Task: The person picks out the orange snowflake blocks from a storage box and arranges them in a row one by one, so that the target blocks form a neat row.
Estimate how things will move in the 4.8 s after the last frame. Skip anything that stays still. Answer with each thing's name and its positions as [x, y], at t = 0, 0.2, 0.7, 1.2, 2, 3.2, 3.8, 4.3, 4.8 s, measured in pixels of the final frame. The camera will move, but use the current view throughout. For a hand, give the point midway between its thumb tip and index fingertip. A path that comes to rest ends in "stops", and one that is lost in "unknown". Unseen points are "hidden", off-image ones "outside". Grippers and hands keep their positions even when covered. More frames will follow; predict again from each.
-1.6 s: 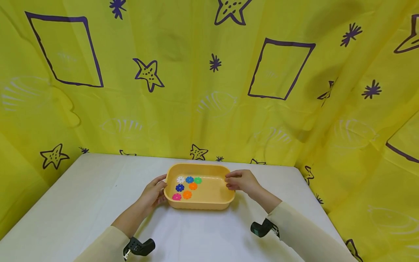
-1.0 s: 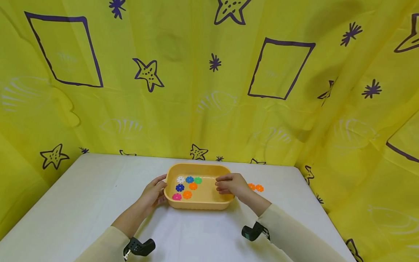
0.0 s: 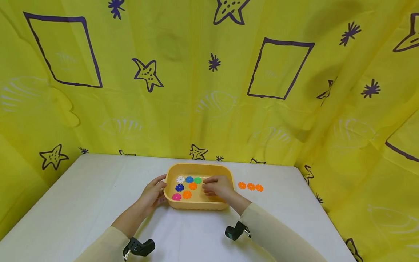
right hand: [206, 185] [204, 186] [202, 185] [200, 185] [196, 186] stops

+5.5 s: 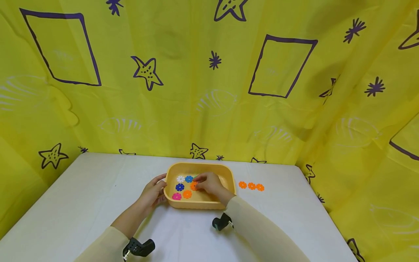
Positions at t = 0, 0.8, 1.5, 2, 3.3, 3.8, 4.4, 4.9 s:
orange snowflake block: [194, 186] [196, 187] [200, 188] [202, 188] [213, 189] [218, 189] [224, 187] [230, 187]
right hand: [197, 185] [199, 185] [203, 186] [205, 185] [217, 187] [222, 186] [229, 185] [235, 185]

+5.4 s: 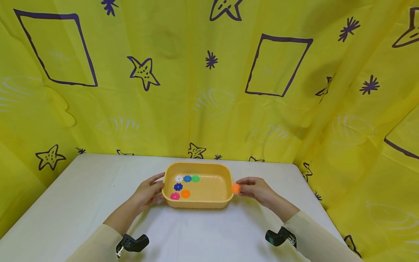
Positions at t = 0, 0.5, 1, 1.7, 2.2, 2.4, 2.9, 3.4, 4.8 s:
orange snowflake block: [236, 188] [240, 191] [244, 194] stops
right hand: [240, 187] [245, 189] [249, 193] [248, 193] [248, 192] [249, 191] [246, 188] [233, 186] [203, 190]

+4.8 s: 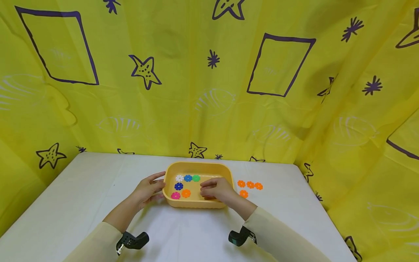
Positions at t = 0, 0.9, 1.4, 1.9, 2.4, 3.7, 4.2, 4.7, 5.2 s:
right hand: [204, 190] [192, 189] [190, 189] [189, 190] [189, 193] [189, 194] [189, 193] [189, 191] [189, 189]

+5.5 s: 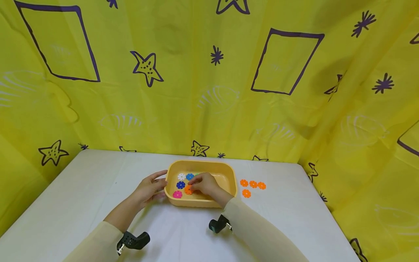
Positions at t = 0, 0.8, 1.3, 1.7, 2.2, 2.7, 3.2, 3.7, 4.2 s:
orange snowflake block: [189, 190] [192, 190] [198, 190] [203, 189] [206, 188] [211, 187] [217, 186] [222, 185] [231, 186]
right hand: [192, 187] [196, 187] [202, 187] [207, 187] [211, 186] [216, 185] [223, 184] [228, 183] [236, 185]

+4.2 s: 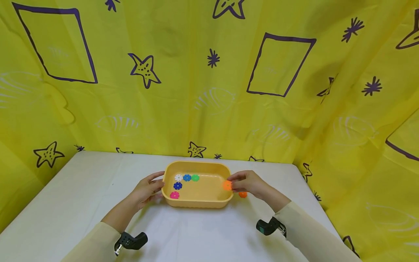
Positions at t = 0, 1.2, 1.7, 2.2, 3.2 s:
orange snowflake block: [227, 186] [246, 189] [252, 193] stops
right hand: [232, 185] [251, 188] [256, 192] stops

